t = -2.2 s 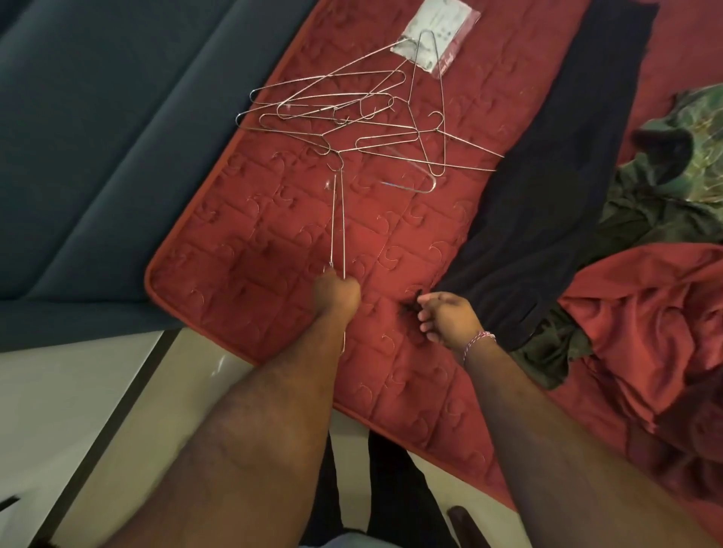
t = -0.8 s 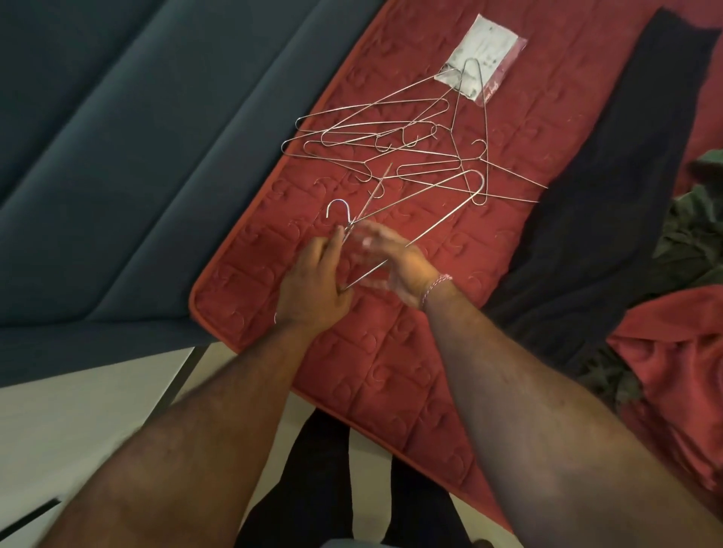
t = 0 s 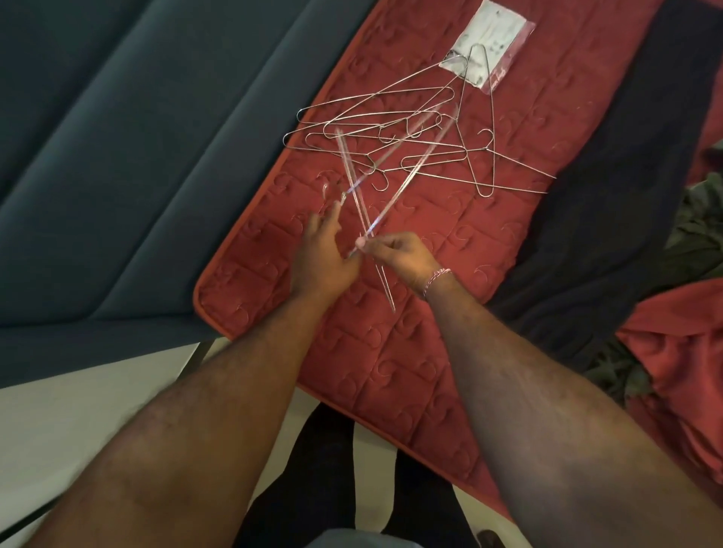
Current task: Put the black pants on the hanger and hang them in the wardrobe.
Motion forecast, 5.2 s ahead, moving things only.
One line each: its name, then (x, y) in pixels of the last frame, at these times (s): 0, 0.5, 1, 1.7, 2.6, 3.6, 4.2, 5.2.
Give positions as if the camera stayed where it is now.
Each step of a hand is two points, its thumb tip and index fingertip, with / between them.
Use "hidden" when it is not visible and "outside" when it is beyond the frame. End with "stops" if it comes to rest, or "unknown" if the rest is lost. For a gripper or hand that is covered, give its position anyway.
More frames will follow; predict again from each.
black pants: (616, 198) (616, 198) (616, 198) (576, 297) (647, 252) outside hidden hidden
metal wire hanger: (364, 212) (397, 244) (515, 371) (514, 374) (684, 240) hidden hidden hidden
metal wire hanger: (366, 224) (373, 168) (373, 168) (373, 168) (373, 168) hidden hidden hidden
left hand: (361, 249)/(336, 199) (371, 281)/(366, 229) (468, 380)/(473, 345) (448, 359)/(451, 346) (575, 228)/(579, 224) unknown
right hand: (354, 241)/(361, 259) (452, 228)/(452, 226) (604, 418)/(606, 416) (523, 375)/(531, 385) (629, 406)/(652, 389) unknown

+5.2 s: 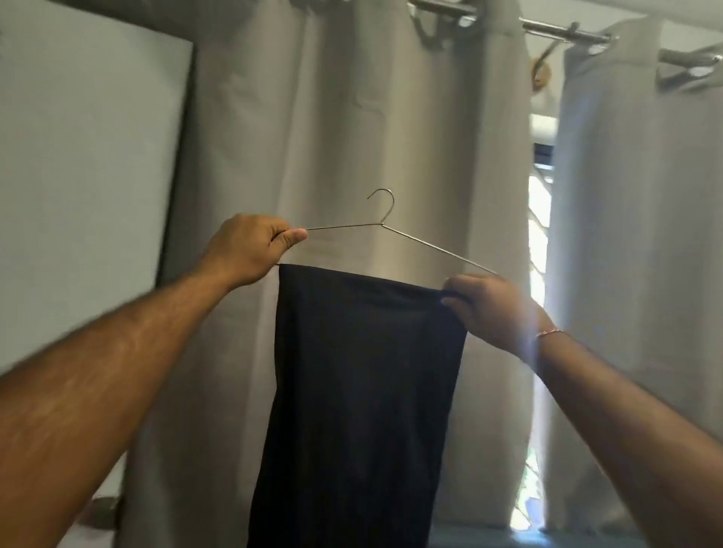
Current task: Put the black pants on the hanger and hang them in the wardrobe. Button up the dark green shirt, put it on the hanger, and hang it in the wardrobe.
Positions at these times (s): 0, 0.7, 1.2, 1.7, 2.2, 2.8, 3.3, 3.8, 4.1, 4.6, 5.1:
black pants: (356, 401) outside outside outside outside outside outside hidden hidden hidden hidden
metal wire hanger: (381, 249) outside outside outside outside outside hidden hidden hidden hidden hidden
left hand: (306, 229)/(271, 254) outside outside outside outside outside unknown
right hand: (448, 300)/(448, 303) outside outside outside outside outside outside unknown

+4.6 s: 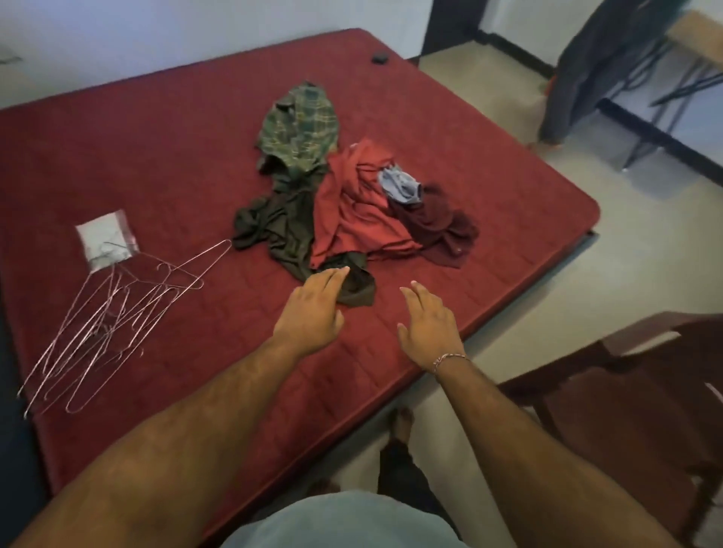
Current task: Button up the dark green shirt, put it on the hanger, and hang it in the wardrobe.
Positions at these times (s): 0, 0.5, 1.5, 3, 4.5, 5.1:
dark green shirt: (291, 226) (291, 226) (314, 189) outside (187, 114) (245, 261)
left hand: (336, 319)/(343, 270) (355, 272)/(350, 245) (313, 151)/(326, 140) unknown
right hand: (399, 332)/(405, 293) (382, 293)/(379, 284) (320, 139)/(320, 134) outside outside outside/(373, 4)

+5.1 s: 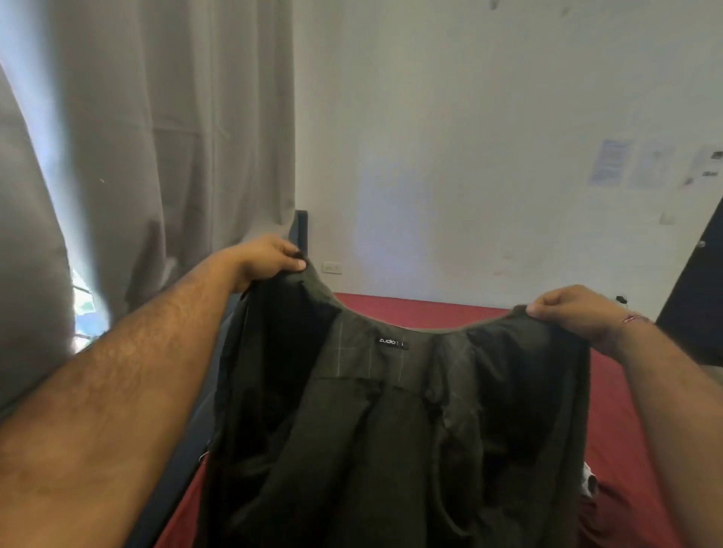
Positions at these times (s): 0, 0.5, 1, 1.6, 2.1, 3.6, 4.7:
dark green shirt: (395, 435) outside outside outside outside outside outside
left hand: (302, 270)/(307, 275) (316, 402)/(312, 400) outside/(361, 546) outside outside outside outside
right hand: (531, 314)/(536, 326) (438, 447)/(445, 452) outside outside outside outside outside

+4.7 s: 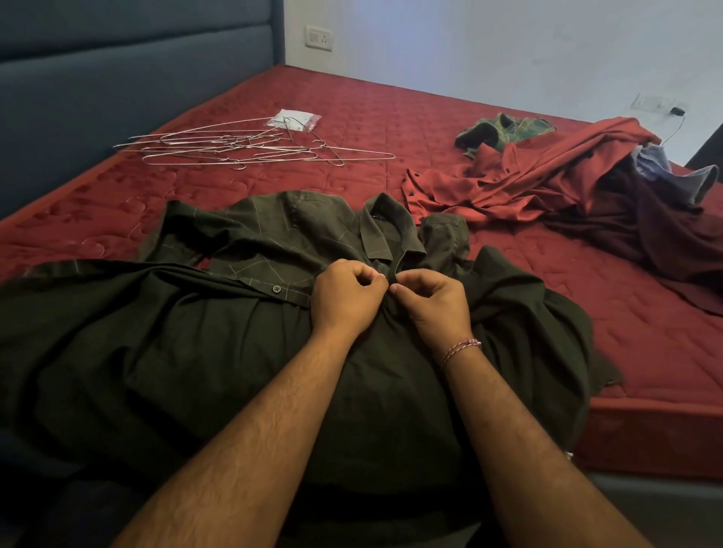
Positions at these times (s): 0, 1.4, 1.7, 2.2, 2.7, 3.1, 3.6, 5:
dark green shirt: (339, 356) (336, 353) (335, 353) (335, 358) (327, 355) (370, 265) (358, 314) (345, 334)
left hand: (380, 276)/(380, 285) (381, 273)/(386, 287) (379, 266)/(384, 280) (383, 281)/(385, 281) (319, 249)/(324, 246) (320, 106)/(339, 103) (364, 202)/(372, 193) (389, 287)/(387, 287)
right hand: (391, 288)/(395, 280) (391, 286)/(392, 282) (393, 279)/(395, 289) (398, 286)/(396, 275) (393, 268)/(395, 272) (457, 140)/(462, 147) (418, 221)/(418, 228) (401, 293)/(407, 286)

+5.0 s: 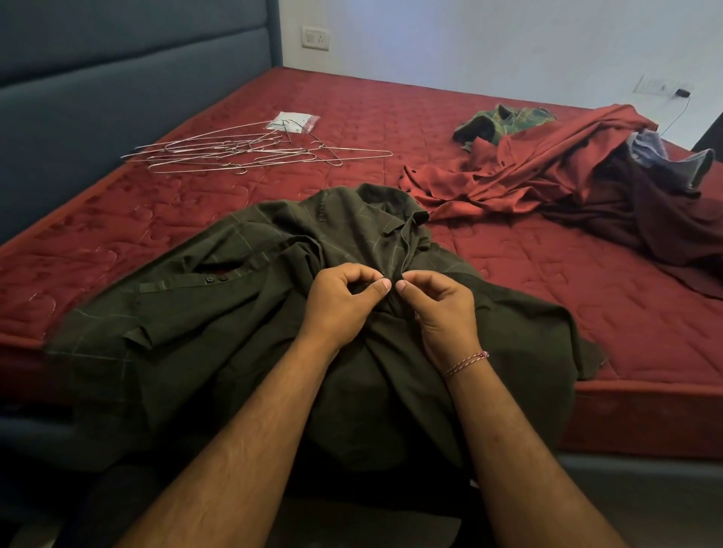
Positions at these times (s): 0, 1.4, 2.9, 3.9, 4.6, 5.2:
dark green shirt: (345, 328) (337, 327) (356, 341) (333, 331) stops
left hand: (385, 281)/(383, 281) (380, 282)/(384, 291) (297, 228)/(292, 238) (381, 286)/(379, 281) (381, 287)/(381, 285) (373, 284)/(381, 289)
right hand: (397, 287)/(402, 280) (390, 292)/(389, 286) (463, 242)/(471, 244) (394, 283)/(396, 283) (396, 283)/(396, 279) (385, 290)/(388, 278)

